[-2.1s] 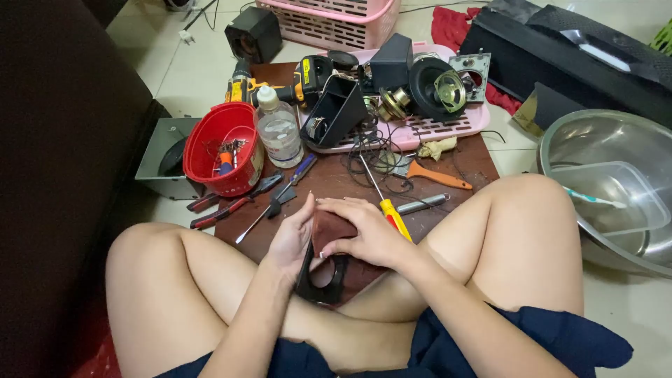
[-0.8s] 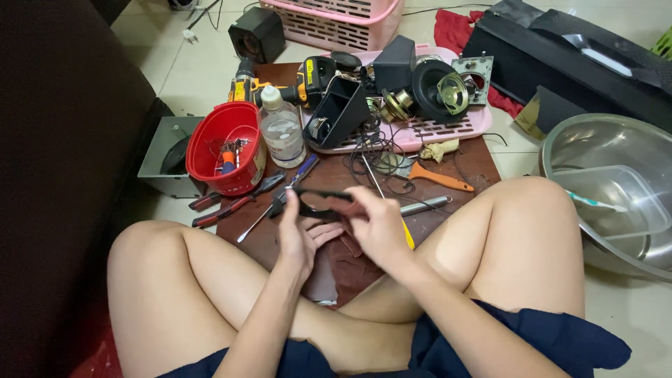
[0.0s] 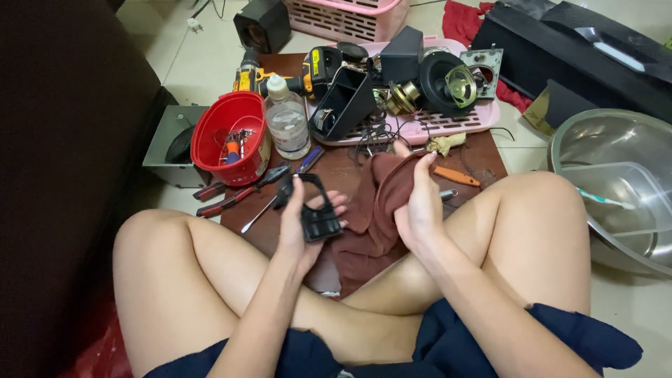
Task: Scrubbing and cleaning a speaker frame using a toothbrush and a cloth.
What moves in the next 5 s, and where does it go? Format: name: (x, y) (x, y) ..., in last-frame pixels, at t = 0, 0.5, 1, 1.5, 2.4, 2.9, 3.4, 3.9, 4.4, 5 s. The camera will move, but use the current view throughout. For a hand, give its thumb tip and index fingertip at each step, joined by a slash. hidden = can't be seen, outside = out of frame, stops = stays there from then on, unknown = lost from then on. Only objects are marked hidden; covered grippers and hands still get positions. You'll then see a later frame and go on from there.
black plastic speaker frame: (314, 208) (315, 225) (341, 235) (338, 216) (344, 234) (349, 233) (350, 231) (342, 218) (344, 228) (343, 229)
brown cloth: (374, 215) (372, 247) (364, 267) (380, 222) (366, 233) (367, 217) (369, 220) (381, 225) (367, 208) (364, 209)
left hand: (292, 176)/(333, 192) (306, 182)/(357, 199) (318, 184)/(359, 200) (300, 180)/(368, 204) (320, 190)/(368, 228) (325, 184)/(364, 213) (335, 196)/(354, 222) (320, 187)/(342, 207) (331, 193)/(348, 216) (327, 194)/(346, 217)
right hand: (433, 153)/(401, 139) (307, 220)/(290, 188) (334, 194)/(324, 177) (405, 163)/(387, 172) (357, 178)/(352, 195) (362, 173)/(357, 203) (364, 175)/(365, 207) (406, 158)/(386, 172) (335, 191)/(342, 194) (334, 189)/(343, 195)

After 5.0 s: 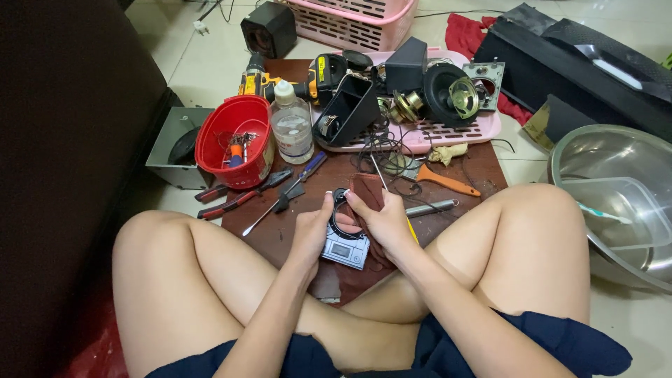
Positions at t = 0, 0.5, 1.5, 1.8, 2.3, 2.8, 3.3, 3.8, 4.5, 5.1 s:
black plastic speaker frame: (346, 231) (346, 231) (345, 228) (349, 228) (353, 230) (334, 217) (338, 222) (345, 222) (317, 205) (329, 210)
brown cloth: (369, 212) (368, 213) (366, 214) (371, 212) (377, 212) (360, 235) (354, 220) (365, 226) (352, 233) (357, 235)
left hand: (332, 196)/(350, 220) (333, 195)/(349, 219) (330, 194)/(347, 217) (332, 194)/(349, 219) (338, 197)/(354, 221) (313, 190)/(336, 210) (321, 188)/(340, 210) (326, 192)/(343, 209) (296, 187)/(319, 198) (304, 186)/(329, 201)
right hand: (340, 192)/(348, 198) (341, 193)/(349, 199) (355, 189)/(351, 190) (361, 186)/(353, 190) (367, 184)/(366, 197) (362, 176)/(350, 160) (341, 202)/(347, 186) (374, 190)/(362, 203) (339, 208)/(339, 207) (353, 196)/(347, 198)

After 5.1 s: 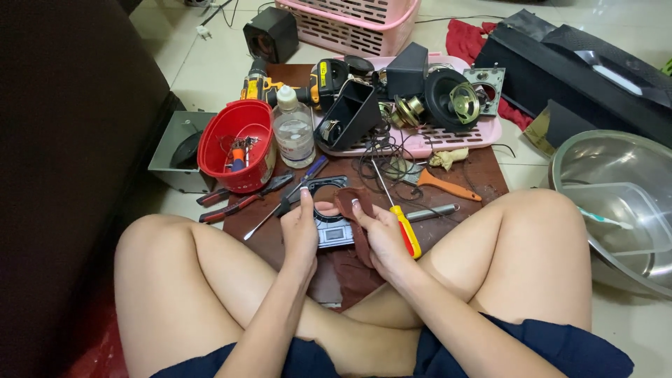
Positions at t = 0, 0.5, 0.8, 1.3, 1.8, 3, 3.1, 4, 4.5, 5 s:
black plastic speaker frame: (330, 214) (357, 239) (350, 245) (352, 193) (301, 207) (351, 256) (352, 253) (348, 248) (333, 226) (345, 244)
brown cloth: (358, 239) (385, 213) (376, 225) (372, 237) (347, 239) (360, 211) (373, 218) (357, 221) (379, 224) (370, 230)
left hand: (305, 190)/(330, 205) (347, 207)/(359, 230) (341, 208)/(351, 225) (314, 186)/(329, 186) (284, 185)/(321, 180) (332, 189)/(382, 259) (330, 185)/(385, 259) (313, 185)/(380, 239) (288, 171)/(367, 211) (321, 191)/(372, 232)
right hand: (354, 200)/(347, 202) (387, 180)/(382, 186) (354, 204)/(355, 203) (390, 177)/(389, 183) (331, 216)/(332, 216) (355, 187)/(359, 218) (367, 174)/(368, 205) (339, 209)/(337, 197) (390, 185)/(386, 180) (340, 214)/(334, 201)

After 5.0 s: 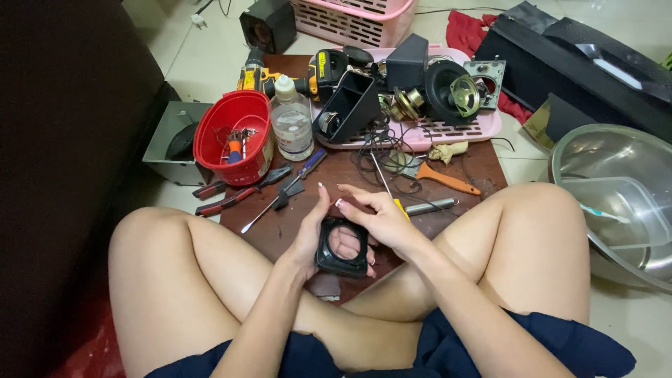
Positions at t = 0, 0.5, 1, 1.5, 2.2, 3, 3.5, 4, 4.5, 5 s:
black plastic speaker frame: (342, 240) (330, 223) (341, 241) (343, 239) (345, 250) (351, 246) (337, 227) (352, 257) (353, 251) (344, 234)
brown cloth: (368, 226) (376, 225) (356, 222) (354, 210) (353, 224) (364, 219) (385, 217) (360, 217) (362, 210) (367, 215)
left hand: (318, 186)/(369, 228) (285, 174)/(362, 211) (318, 180)/(373, 228) (316, 170)/(367, 223) (340, 188)/(376, 238) (354, 192)/(379, 245) (326, 180)/(369, 221) (373, 223)/(372, 234) (369, 213)/(369, 224) (334, 193)/(358, 213)
right hand: (337, 209)/(332, 197) (375, 184)/(371, 183) (344, 216)/(330, 202) (349, 198)/(346, 194) (344, 217)/(337, 193) (348, 197)/(352, 196) (406, 168)/(402, 170) (348, 209)/(347, 202) (348, 198)/(352, 195) (348, 201)/(342, 182)

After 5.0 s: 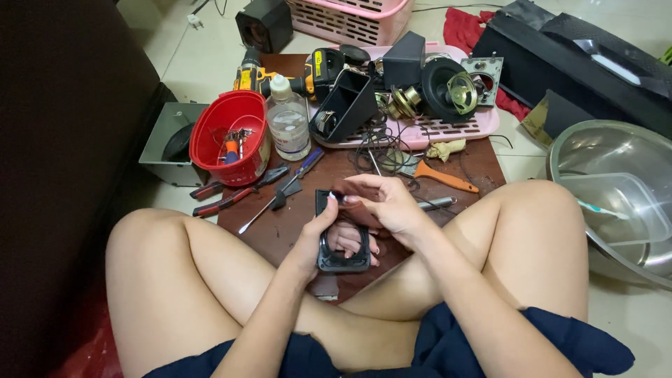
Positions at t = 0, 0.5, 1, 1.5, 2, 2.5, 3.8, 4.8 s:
black plastic speaker frame: (342, 232) (348, 239) (345, 235) (348, 238) (346, 240) (345, 239) (347, 233) (351, 253)
brown cloth: (365, 213) (363, 214) (370, 215) (364, 214) (367, 216) (362, 217) (368, 220) (356, 231)
left hand: (332, 191)/(356, 211) (355, 208)/(358, 217) (329, 186)/(365, 218) (349, 199)/(361, 218) (345, 202)/(360, 216) (342, 203)/(354, 216) (324, 182)/(353, 218) (332, 192)/(330, 184)
right hand: (346, 199)/(340, 180) (347, 202)/(353, 191) (355, 208)/(352, 190) (348, 204)/(353, 196) (347, 207)/(351, 196) (345, 201)/(348, 196) (358, 197)/(365, 198) (350, 200)/(337, 215)

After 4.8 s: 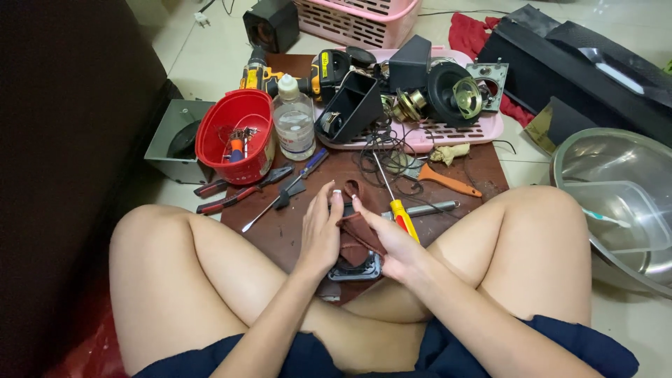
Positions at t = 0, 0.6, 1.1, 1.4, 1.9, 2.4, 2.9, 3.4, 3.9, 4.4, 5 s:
black plastic speaker frame: (354, 252) (347, 235) (355, 229) (351, 220) (320, 206) (323, 215) (342, 205) (371, 206) (328, 213) (348, 226) (344, 220)
brown cloth: (359, 231) (358, 216) (371, 216) (370, 225) (376, 217) (360, 235) (380, 217) (401, 216) (372, 232) (368, 238) (376, 228)
left hand: (337, 191)/(334, 183) (340, 192)/(347, 208) (352, 195)/(354, 202) (337, 193)/(341, 208) (294, 175)/(308, 201) (306, 178)/(313, 204) (332, 166)/(332, 202) (365, 170)/(362, 203) (318, 178)/(320, 208) (339, 195)/(335, 218) (332, 187)/(333, 211)
right hand: (354, 200)/(341, 214) (337, 194)/(347, 210) (366, 179)/(361, 210) (370, 169)/(358, 201) (412, 158)/(383, 175) (346, 191)/(344, 197) (359, 189)/(361, 191) (384, 170)/(387, 177) (345, 213)/(349, 209) (347, 182)/(350, 207) (354, 200)/(357, 207)

